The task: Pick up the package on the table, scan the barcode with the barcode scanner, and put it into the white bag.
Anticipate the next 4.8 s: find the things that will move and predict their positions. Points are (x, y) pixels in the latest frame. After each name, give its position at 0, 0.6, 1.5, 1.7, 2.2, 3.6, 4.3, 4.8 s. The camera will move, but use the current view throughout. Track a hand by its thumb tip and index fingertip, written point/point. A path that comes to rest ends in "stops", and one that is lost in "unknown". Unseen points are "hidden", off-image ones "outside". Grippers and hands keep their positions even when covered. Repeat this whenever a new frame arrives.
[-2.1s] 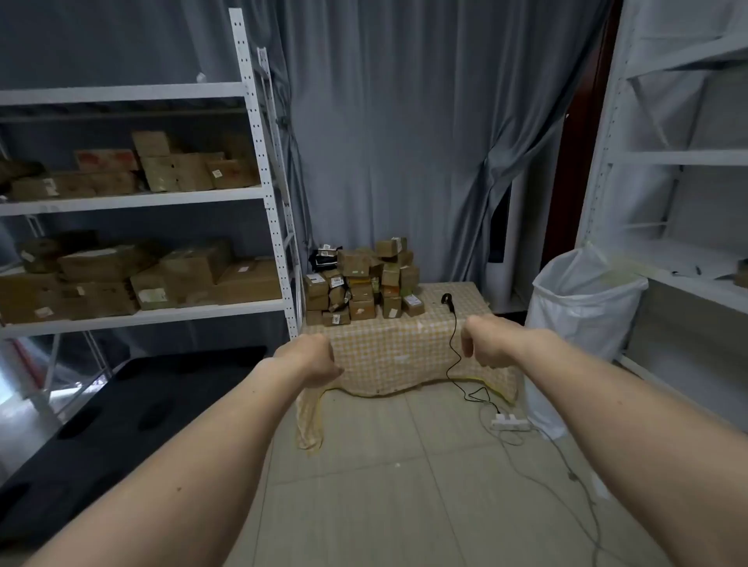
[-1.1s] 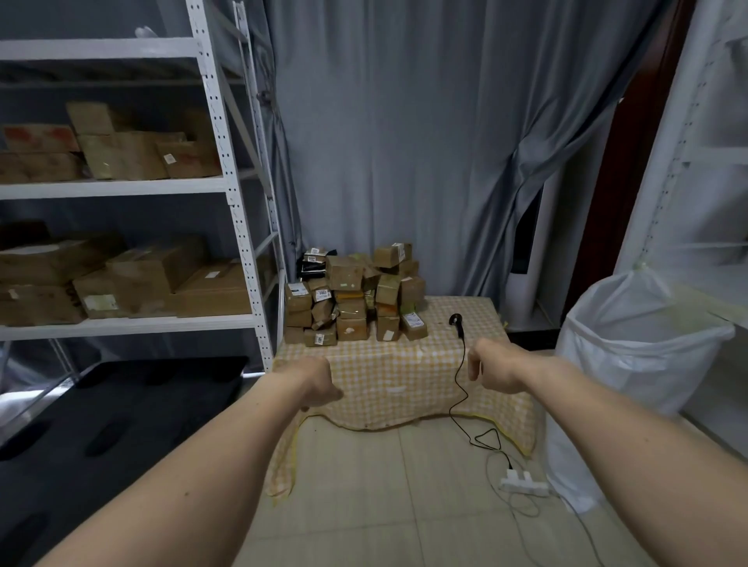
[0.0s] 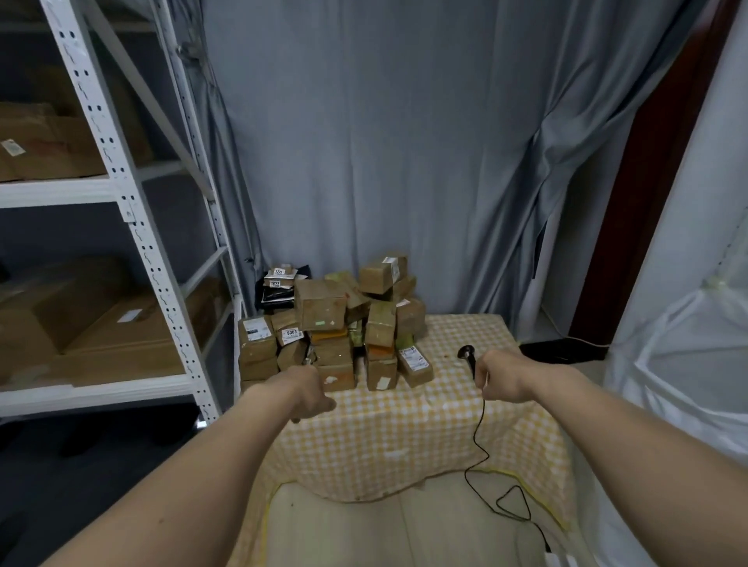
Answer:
black handheld barcode scanner: (469, 358) (469, 358) (469, 358) (469, 358) (468, 356) (450, 357) (465, 255) (435, 242)
small cardboard box with blue writing on its label: (414, 365) (414, 365) (414, 365) (414, 365) (413, 359) (429, 354) (438, 255) (391, 221)
left hand: (335, 400)/(316, 405) (383, 323)/(387, 329) (410, 300)/(408, 307) (416, 310)/(412, 314) (423, 347)/(419, 353) (431, 348)/(419, 347) (442, 265)/(431, 259) (396, 234)/(380, 225)
right hand: (484, 391)/(479, 389) (495, 312)/(490, 317) (473, 299)/(471, 304) (470, 310)/(471, 312) (462, 345)/(465, 343) (445, 350)/(438, 346) (459, 252)/(456, 247) (426, 236)/(426, 234)

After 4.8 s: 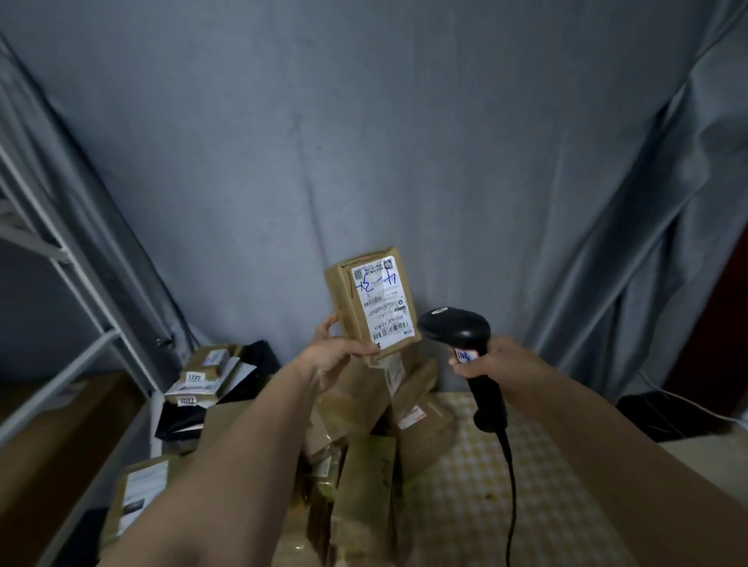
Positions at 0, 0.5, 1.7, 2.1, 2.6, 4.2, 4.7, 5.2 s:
black handheld barcode scanner: (470, 357) (386, 372) (459, 387) outside hidden outside outside outside
small cardboard box with blue writing on its label: (375, 304) (306, 297) (385, 343) (605, 413) outside outside outside hidden
left hand: (377, 359)/(350, 320) (310, 354)/(290, 311) (372, 334)/(370, 352) (587, 395)/(583, 413) outside outside outside outside
right hand: (448, 374)/(448, 362) (365, 383)/(372, 375) (435, 390)/(442, 377) (709, 510)/(729, 490) unknown

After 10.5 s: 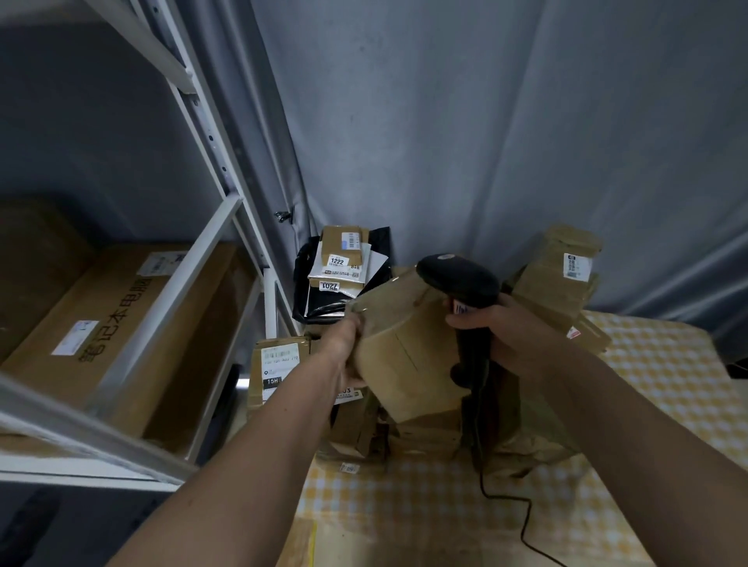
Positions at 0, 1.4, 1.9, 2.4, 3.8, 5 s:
black handheld barcode scanner: (467, 310) (500, 327) (507, 335) (508, 318) (490, 305) (470, 313)
bulky taped cardboard box marked 3-2-4: (409, 347) (421, 347) (426, 341) (414, 346) (425, 331) (342, 272)
left hand: (361, 324)/(371, 334) (400, 356)/(386, 336) (410, 350)/(356, 321) (405, 345)/(365, 296) (412, 307)/(368, 287) (328, 252)/(283, 250)
right hand: (446, 327)/(438, 301) (485, 351)/(471, 336) (489, 355)/(471, 335) (490, 343)/(473, 319) (463, 323)/(454, 303) (442, 327)/(432, 311)

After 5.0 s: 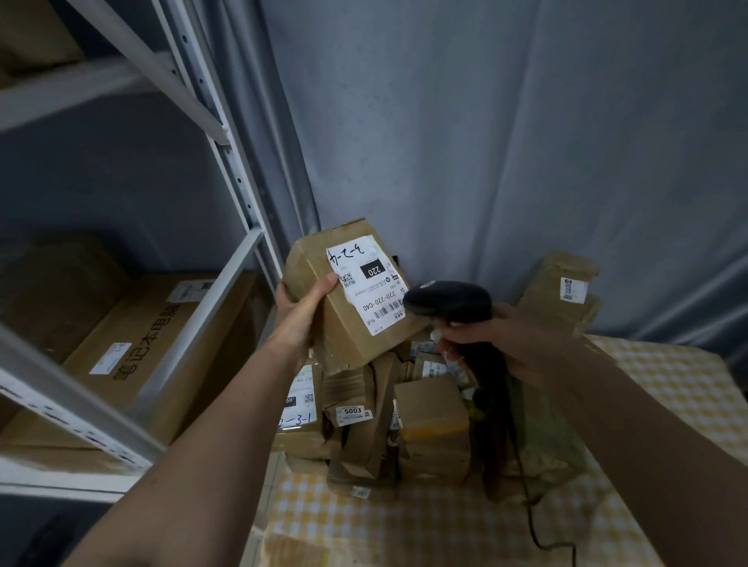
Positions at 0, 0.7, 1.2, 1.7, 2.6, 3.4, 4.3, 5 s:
black handheld barcode scanner: (465, 327) outside hidden hidden hidden outside outside outside
bulky taped cardboard box marked 3-2-4: (353, 295) (631, 403) outside hidden outside outside hidden hidden
left hand: (340, 276)/(301, 276) (622, 328)/(601, 363) outside unknown
right hand: (440, 340)/(432, 327) (725, 424)/(719, 402) unknown

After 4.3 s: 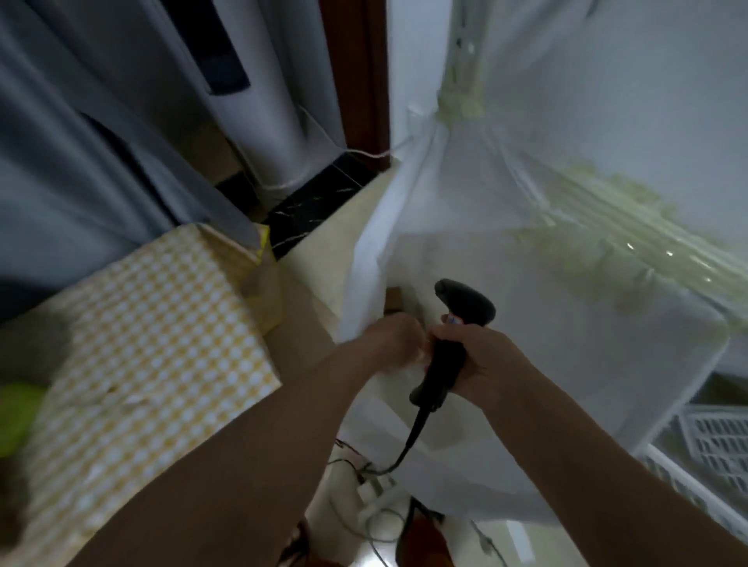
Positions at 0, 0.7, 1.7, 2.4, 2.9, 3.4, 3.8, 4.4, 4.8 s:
black handheld barcode scanner: (452, 337) outside outside outside outside hidden hidden hidden hidden
left hand: (415, 345)/(419, 351) outside outside outside outside outside outside outside outside
right hand: (425, 332)/(433, 331) outside outside outside outside unknown

